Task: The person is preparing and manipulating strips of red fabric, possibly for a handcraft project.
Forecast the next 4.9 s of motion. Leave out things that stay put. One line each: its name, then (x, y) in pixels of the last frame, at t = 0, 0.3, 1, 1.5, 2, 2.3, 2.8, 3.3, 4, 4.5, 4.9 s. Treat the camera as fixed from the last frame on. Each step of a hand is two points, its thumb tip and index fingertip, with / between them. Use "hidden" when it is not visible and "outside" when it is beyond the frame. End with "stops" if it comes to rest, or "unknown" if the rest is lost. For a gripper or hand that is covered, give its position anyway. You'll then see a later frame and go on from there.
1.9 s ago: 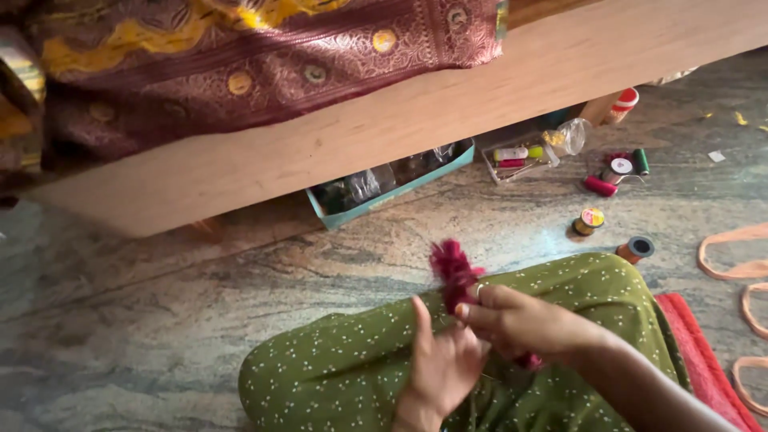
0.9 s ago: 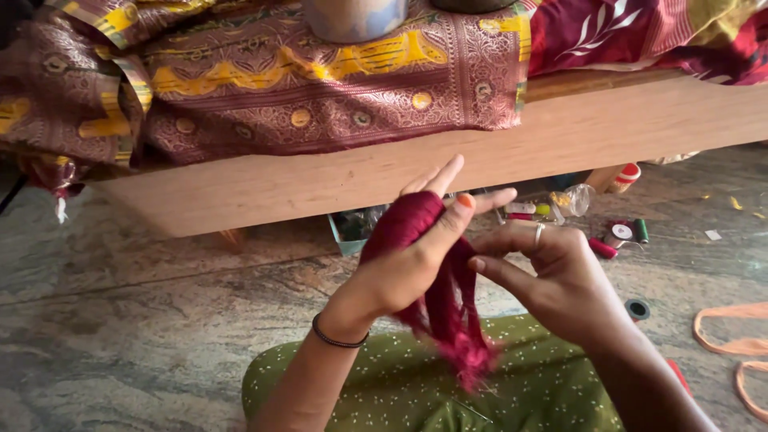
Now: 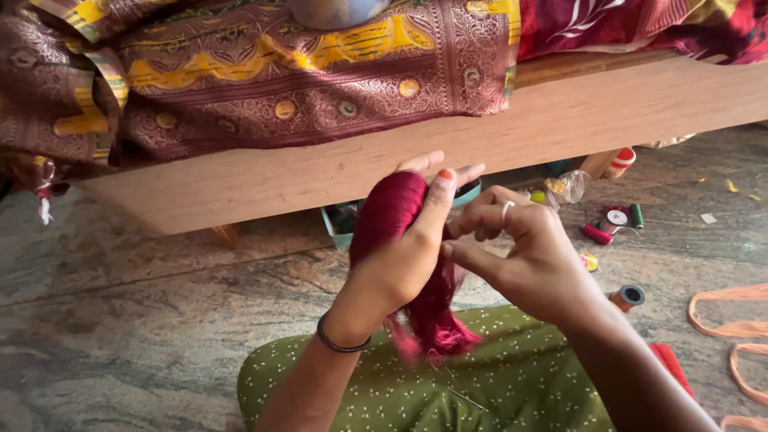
thick bundle of crimson thread: (402, 246) (403, 234) (384, 239) (384, 245) (384, 247) (385, 246) (381, 247) (384, 248) (353, 236) (342, 249) (335, 241)
left hand: (442, 175)/(448, 159) (427, 173)/(442, 163) (396, 168)/(422, 159) (397, 175)/(418, 168) (399, 176)/(421, 169) (403, 177)/(421, 173) (391, 179)/(418, 180) (396, 181)/(419, 178) (387, 190)/(443, 216) (407, 219)/(442, 251) (414, 199)/(437, 227)
right hand: (450, 252)/(451, 232) (469, 236)/(463, 228) (458, 234)/(446, 245) (438, 232)/(432, 231) (434, 242)/(425, 235) (447, 239)/(434, 237) (446, 234)/(436, 236) (436, 230)/(431, 231) (484, 422)/(427, 382) outside/(399, 381) (472, 430)/(399, 378)

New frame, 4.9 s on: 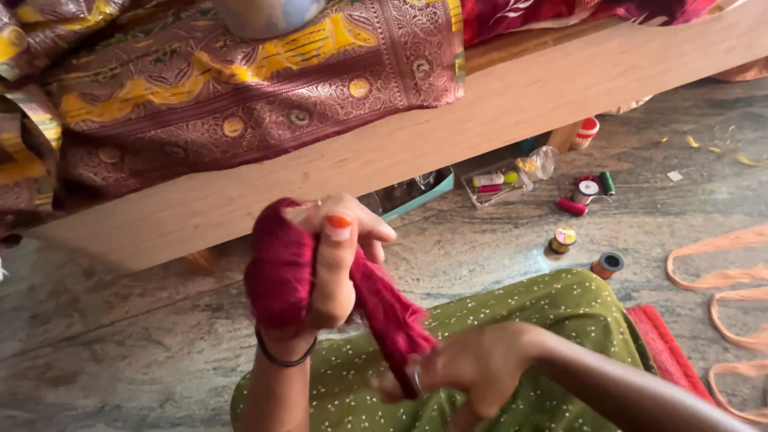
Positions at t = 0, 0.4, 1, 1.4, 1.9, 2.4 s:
thick bundle of crimson thread: (286, 266) (287, 262) (287, 254) (248, 258) (327, 275) (287, 302)
left hand: (344, 218)/(381, 240) (343, 212)/(377, 234) (321, 188)/(356, 216) (239, 170)/(291, 198) (374, 199)/(380, 222) (273, 222)/(316, 232)
right hand: outside/(380, 392) outside/(405, 413) outside/(421, 400) outside/(432, 416) (393, 269)/(379, 229) (429, 316)/(427, 322)

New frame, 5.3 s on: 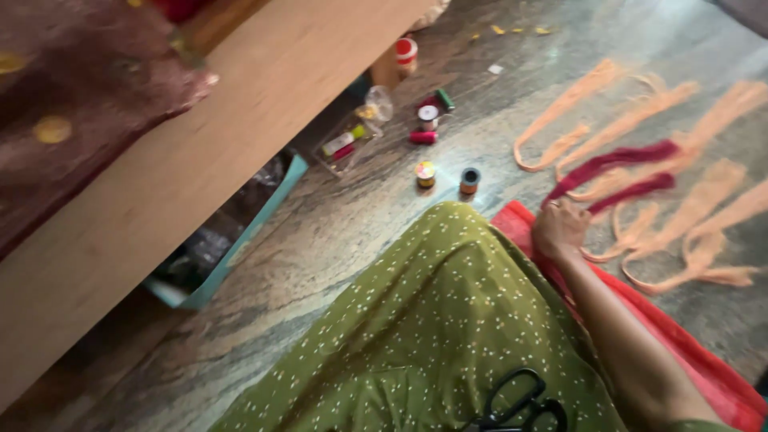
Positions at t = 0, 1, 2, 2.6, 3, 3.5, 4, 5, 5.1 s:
thick bundle of crimson thread: hidden (92, 414) (106, 376) (80, 404) (94, 405) outside outside outside outside
thin strip of crimson thread: (588, 182) (462, 396) stops
thin strip of crimson thread: hidden hidden (222, 292) (200, 323) (214, 329) (291, 386) (323, 375) hidden hidden
left hand: (142, 422)/(203, 427) (69, 313)/(182, 269) (89, 278)/(176, 252) (34, 305)/(113, 267) (49, 313)/(133, 285) outside/(88, 325) (23, 378)/(115, 353) (120, 346)/(149, 331) (139, 336)/(158, 316)
right hand: (542, 211)/(547, 211) (244, 355)/(258, 334) (229, 311)/(227, 301) (216, 342)/(204, 326) (225, 345)/(223, 337) outside outside (296, 308)/(293, 285) (237, 361)/(222, 325)

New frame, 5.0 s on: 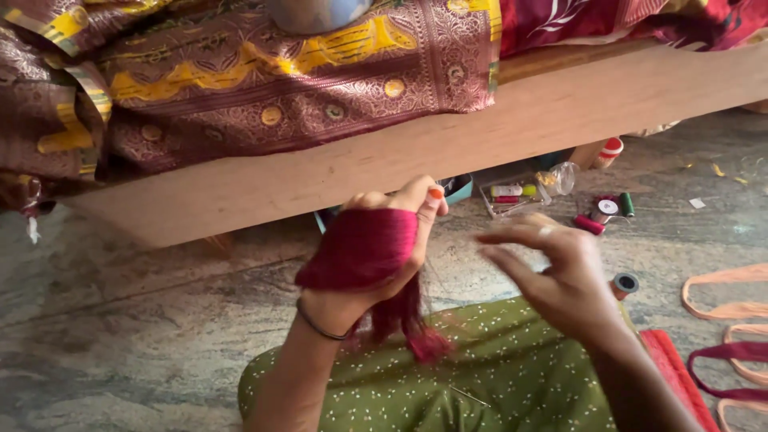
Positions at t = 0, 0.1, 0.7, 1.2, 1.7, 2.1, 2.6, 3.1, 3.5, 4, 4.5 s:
thick bundle of crimson thread: (366, 250) (372, 249) (357, 241) (354, 240) (358, 241) (344, 239) (363, 264) (353, 267) (352, 261) (357, 262) (362, 240)
thin strip of crimson thread: hidden hidden (454, 275) (446, 254) (456, 254) (442, 281) (433, 279) (423, 277) (428, 288) (447, 309) (438, 284)
left hand: (436, 198)/(438, 202) (444, 200)/(444, 197) (421, 185)/(428, 199) (399, 169)/(425, 181) (395, 174)/(411, 174) (389, 172)/(419, 197) (426, 209)/(428, 216) (381, 201)/(394, 199) (355, 190)/(382, 202) (360, 194)/(389, 204) (422, 171)/(436, 178)
right hand: (482, 256)/(481, 240) (443, 263)/(440, 233) (447, 256)/(434, 247) (438, 254)/(420, 238) (448, 254)/(436, 245) (477, 328)/(468, 340) (500, 273)/(492, 263) (430, 271)/(421, 288) (436, 285)/(428, 303) (448, 292)/(439, 308) (431, 249)/(428, 238)

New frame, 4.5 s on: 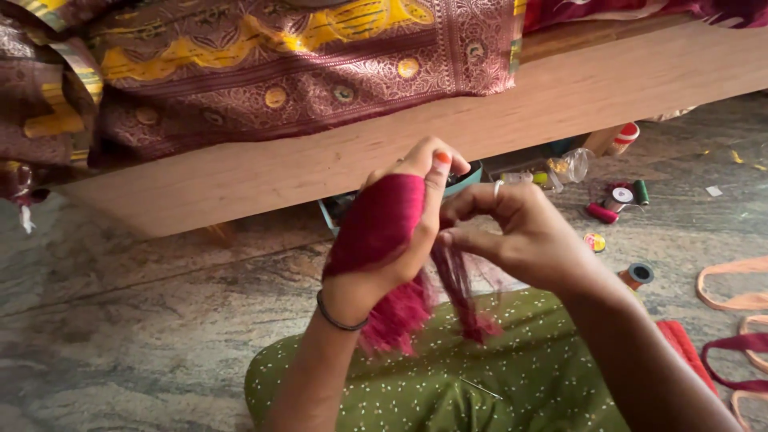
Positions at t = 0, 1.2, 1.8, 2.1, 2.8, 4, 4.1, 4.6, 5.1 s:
thick bundle of crimson thread: (379, 230) (366, 225) (339, 217) (398, 231) (337, 252) (353, 252) (374, 253) (357, 252) (312, 242)
thin strip of crimson thread: (454, 276) (446, 240) hidden hidden (403, 259) hidden hidden (443, 272) (469, 279)
left hand: (445, 158)/(458, 166) (398, 137)/(434, 159) (401, 147)/(418, 145) (466, 194)/(471, 185) (352, 179)/(381, 179) (409, 196)/(420, 200) (432, 211)/(441, 208) (410, 198)/(431, 201) (336, 174)/(368, 184)
right hand: (447, 240)/(443, 229) (432, 302)/(432, 307) (639, 354)/(621, 347) (589, 228)/(579, 215) (415, 262)/(402, 280) (532, 263)/(522, 243) (480, 254)/(474, 210) (446, 273)/(421, 241) (529, 320)/(524, 339)

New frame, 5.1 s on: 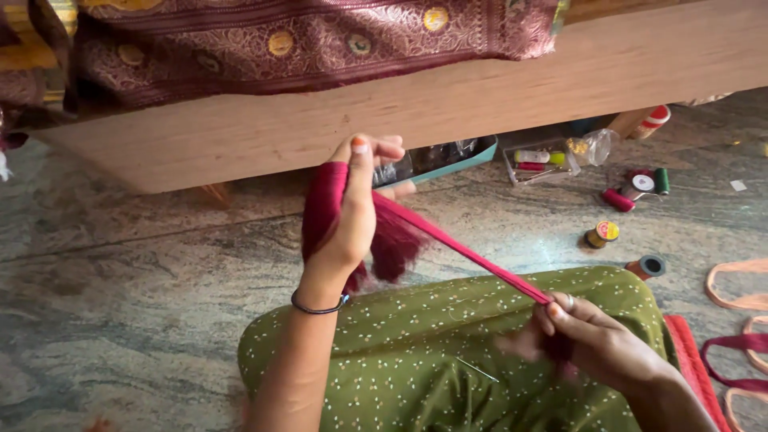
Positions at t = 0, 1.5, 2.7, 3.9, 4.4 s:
thick bundle of crimson thread: (330, 214) (378, 247) (482, 311) (459, 306) (446, 310)
thin strip of crimson thread: (486, 264) (453, 292) (566, 235) (568, 208) (546, 222)
left hand: (362, 139)/(394, 153) (399, 172)/(432, 180) (448, 321)/(474, 340) (388, 278)/(403, 272) (375, 285)/(387, 276)
right hand: (547, 311)/(540, 331) (448, 275)/(435, 293) (598, 217)/(595, 224) (623, 181)/(618, 205) (614, 177)/(623, 196)

